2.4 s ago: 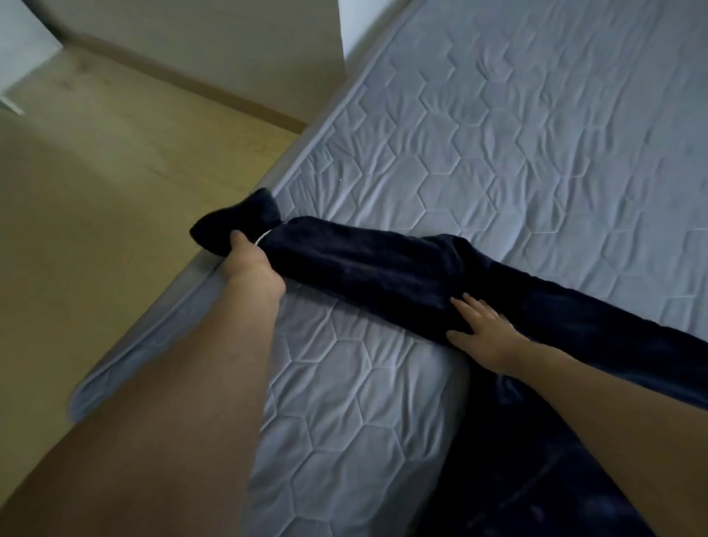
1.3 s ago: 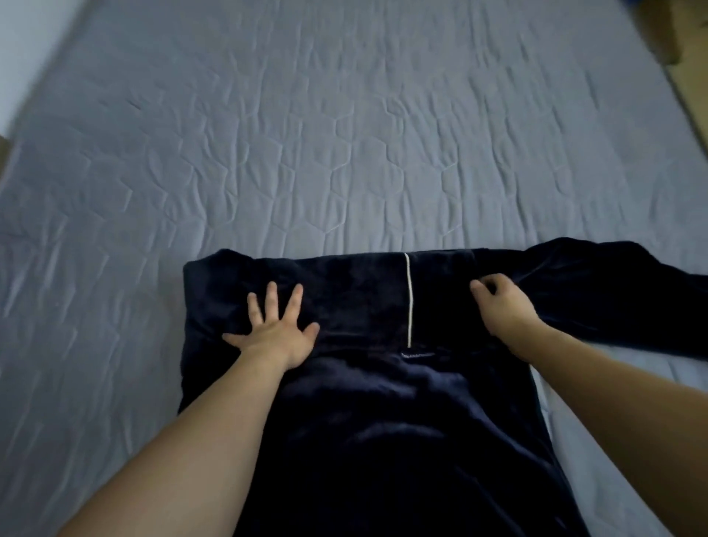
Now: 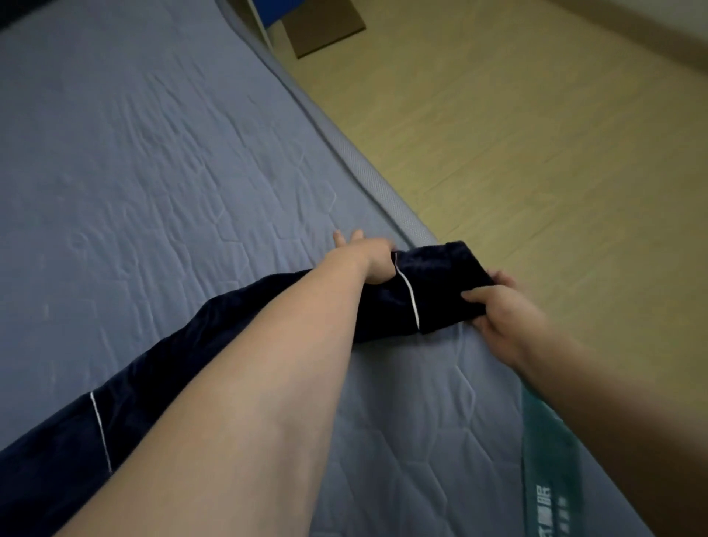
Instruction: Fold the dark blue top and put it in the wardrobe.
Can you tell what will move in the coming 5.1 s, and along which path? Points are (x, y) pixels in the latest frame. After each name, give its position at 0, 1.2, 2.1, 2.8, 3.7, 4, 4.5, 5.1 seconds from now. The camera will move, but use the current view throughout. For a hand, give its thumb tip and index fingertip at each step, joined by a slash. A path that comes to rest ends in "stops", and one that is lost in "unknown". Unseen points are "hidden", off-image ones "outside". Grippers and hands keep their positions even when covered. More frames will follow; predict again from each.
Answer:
dark blue velvet top: (66, 487) outside outside outside outside outside outside outside
left hand: (389, 262)/(392, 255) outside (29, 486)/(6, 443) (48, 533)/(27, 451) outside/(41, 453) (66, 532)/(30, 456) outside outside
right hand: (459, 297)/(468, 279) (39, 491)/(68, 460) (96, 381)/(98, 393) (84, 411)/(92, 411) (107, 360)/(91, 331) (115, 466)/(113, 408) (199, 503)/(250, 456) outside

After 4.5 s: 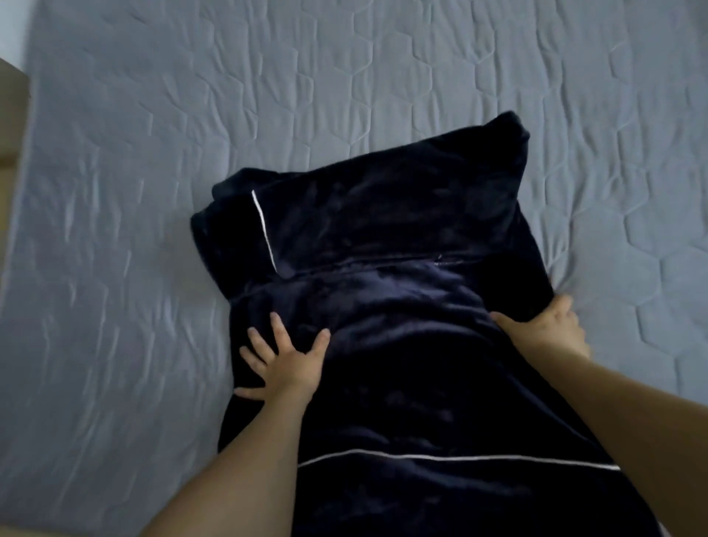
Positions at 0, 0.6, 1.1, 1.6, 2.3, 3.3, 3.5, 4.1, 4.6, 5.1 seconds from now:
dark blue velvet top: (393, 343) (378, 355) (373, 232) (369, 236) (292, 291) (360, 294) (362, 303) (371, 307) (366, 320) (363, 362)
left hand: (329, 329)/(275, 311) (272, 475)/(273, 494) (232, 229)/(176, 243) (242, 193)/(259, 225) (135, 278)/(177, 286) (349, 220)/(356, 223) (329, 234)/(335, 209) (390, 242)/(353, 204) (372, 250)/(347, 268) (329, 285)/(336, 308)
right hand: (491, 313)/(552, 304) (532, 423)/(531, 453) (504, 169)/(542, 185) (471, 179)/(500, 193) (347, 247)/(331, 173) (443, 185)/(419, 224) (371, 280)/(408, 264) (385, 294)/(440, 261) (407, 271)/(461, 263) (413, 311)/(407, 318)

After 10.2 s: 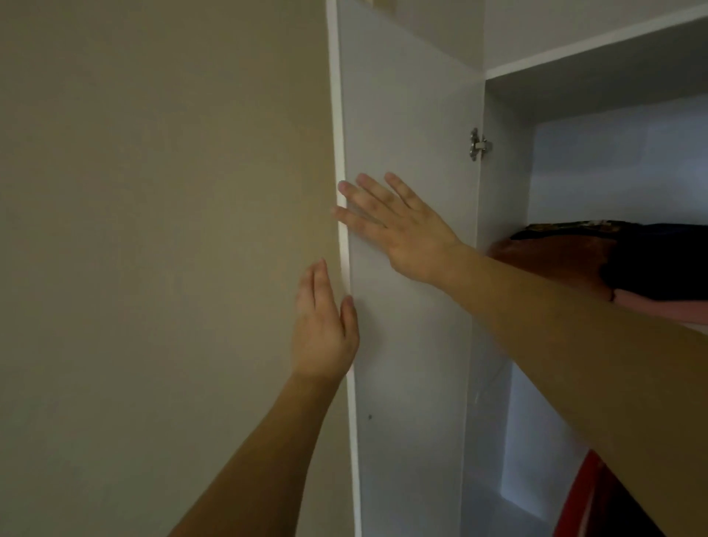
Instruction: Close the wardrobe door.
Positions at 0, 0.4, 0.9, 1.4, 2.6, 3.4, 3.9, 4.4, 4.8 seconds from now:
white left wardrobe door: (409, 332) (417, 347) (496, 363) (576, 313) (568, 300) (549, 302) stops
left hand: (345, 295)/(322, 266) (361, 313)/(356, 334) (543, 349)/(475, 313) outside/(582, 272) outside/(616, 261) unknown
right hand: (396, 223)/(340, 202) (377, 236)/(345, 218) (583, 232)/(514, 217) outside/(696, 204) outside unknown

